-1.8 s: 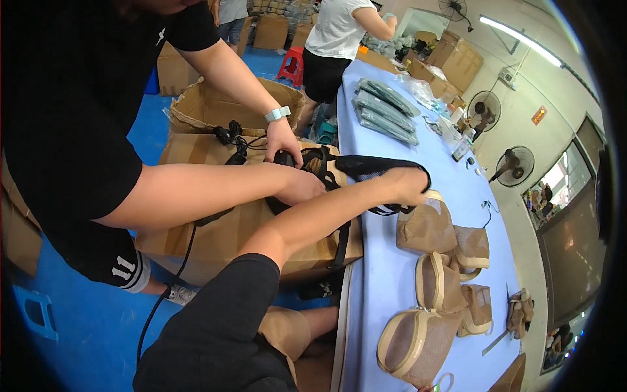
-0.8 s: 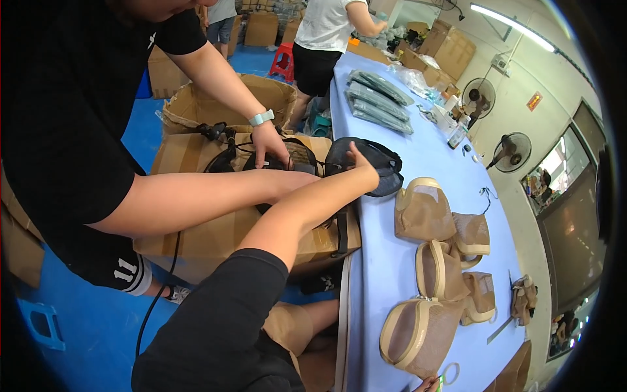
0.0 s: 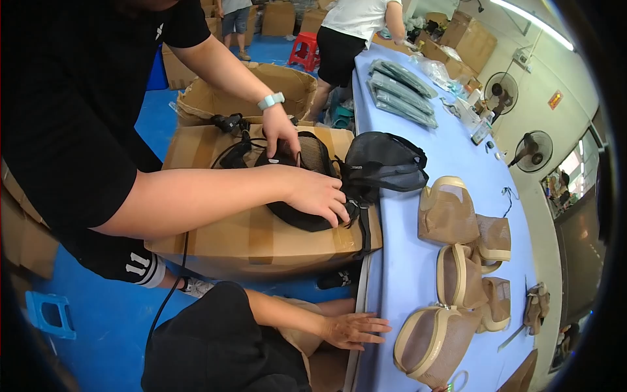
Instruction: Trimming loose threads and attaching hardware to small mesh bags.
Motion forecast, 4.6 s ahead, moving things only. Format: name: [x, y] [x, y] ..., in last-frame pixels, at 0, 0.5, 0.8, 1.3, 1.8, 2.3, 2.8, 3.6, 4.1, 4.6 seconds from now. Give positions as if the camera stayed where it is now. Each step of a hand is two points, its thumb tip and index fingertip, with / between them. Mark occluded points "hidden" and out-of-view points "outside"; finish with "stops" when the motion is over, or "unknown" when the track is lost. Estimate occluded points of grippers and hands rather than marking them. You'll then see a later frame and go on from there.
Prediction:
tan mesh zipper bag: [436, 344] [436, 344] [436, 344] [436, 344] [437, 339] [439, 344] [439, 350] [433, 327] [437, 311] [445, 320]
left hand: [362, 346]/[384, 340] [365, 343]/[384, 340] [365, 343]/[386, 339] [364, 345]/[383, 341] [417, 331]/[418, 321] [446, 320]/[451, 326] [401, 347]/[422, 358] [392, 361]/[410, 359] [396, 345]/[412, 342] [405, 338]/[425, 337]
right hand: [440, 386]/[444, 385] [443, 388]/[443, 385] [442, 388]/[444, 385] [438, 388]/[443, 386] [447, 382]/[445, 380] [455, 372]/[448, 376] [459, 389]/[465, 377] [447, 381]/[447, 368] [447, 373]/[451, 361] [443, 370]/[449, 360]

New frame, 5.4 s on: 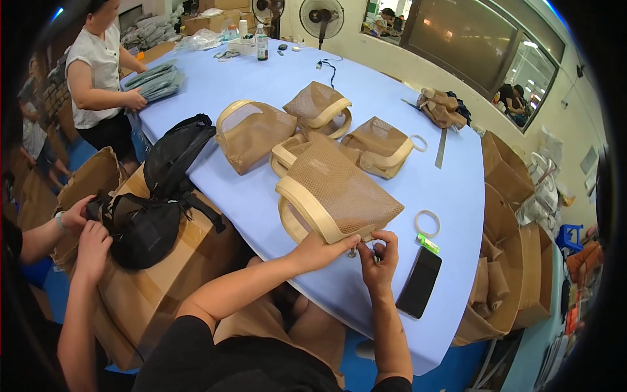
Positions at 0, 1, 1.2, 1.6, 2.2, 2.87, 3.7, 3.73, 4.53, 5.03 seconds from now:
tan mesh zipper bag: [335, 194] [342, 184] [346, 180] [332, 168] [327, 173] [356, 178] [351, 202] [350, 202] [358, 191] [330, 191]
thread snips: [376, 255] [381, 237] [393, 223] [376, 205] [382, 214] [393, 194] [399, 183] [400, 182] [430, 189] [404, 206]
left hand: [356, 237]/[360, 226] [340, 226]/[344, 213] [332, 232]/[330, 212] [336, 212]/[342, 197] [295, 173]/[294, 168] [370, 138]/[356, 138] [341, 128]/[335, 141] [344, 129]/[337, 142] [346, 217]/[334, 133] [291, 130]/[308, 136]
right hand: [361, 244]/[372, 236] [361, 224]/[369, 218] [369, 210]/[384, 212] [354, 201]/[370, 202] [357, 203]/[370, 204] [382, 191]/[390, 161] [378, 181]/[390, 159] [377, 181]/[388, 161] [410, 187]/[411, 181] [388, 209]/[387, 200]

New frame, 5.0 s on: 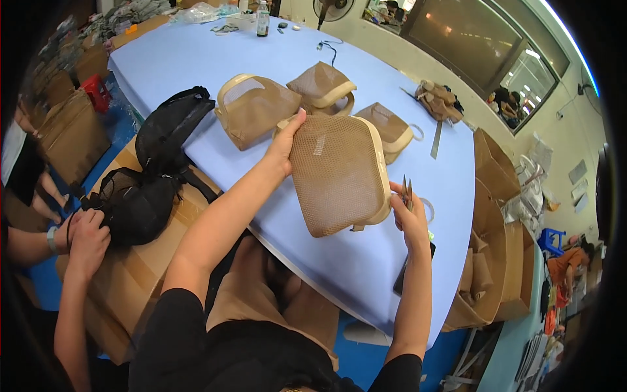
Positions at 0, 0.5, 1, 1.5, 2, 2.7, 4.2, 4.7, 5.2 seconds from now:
tan mesh zipper bag: [336, 174] [343, 179] [404, 226] hidden hidden hidden hidden hidden hidden
tan mesh zipper bag: [303, 138] [303, 138] [303, 138] [303, 138] [303, 138] [340, 166] [335, 171] [327, 178] [318, 166]
thread snips: [407, 194] [406, 194] [462, 253] [474, 278] [386, 194] [405, 203] [396, 200] [391, 199] [376, 206]
left hand: [301, 109]/[317, 117] [303, 121]/[310, 126] [290, 143]/[306, 157] [281, 157]/[295, 168] [295, 170]/[306, 177] [332, 185]/[342, 183] [286, 173]/[326, 165] [335, 235]/[338, 205] [307, 175]/[325, 176]
right hand: [392, 196]/[390, 187] [387, 194]/[385, 199] [447, 247]/[444, 241] [476, 267]/[468, 259] [373, 193]/[363, 189] [399, 197]/[391, 193] [383, 197]/[381, 204] [378, 195]/[372, 200] [360, 197]/[361, 195]

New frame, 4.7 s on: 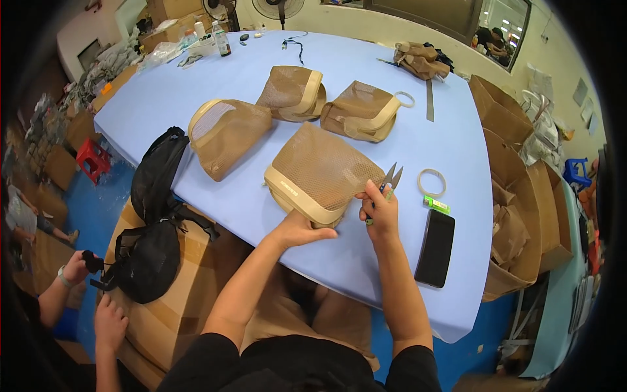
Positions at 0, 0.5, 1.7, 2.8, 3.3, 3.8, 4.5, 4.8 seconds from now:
tan mesh zipper bag: [321, 174] [310, 165] [314, 165] [316, 166] [310, 163] [310, 163] [311, 163] [320, 163]
thread snips: [389, 180] [373, 194] [353, 186] [360, 191] [350, 196] [350, 187] [354, 189] [346, 200]
left hand: [336, 235]/[335, 202] [289, 182]/[311, 175] [285, 179]/[309, 173] [292, 180]/[316, 174] [281, 175]/[308, 168] unknown
right hand: [373, 180]/[368, 187] [351, 189]/[353, 186] [353, 193]/[363, 185] [342, 192]/[354, 186] [338, 205]/[344, 192] [345, 196]/[359, 185] [346, 194]/[357, 186] [325, 199]/[344, 186]

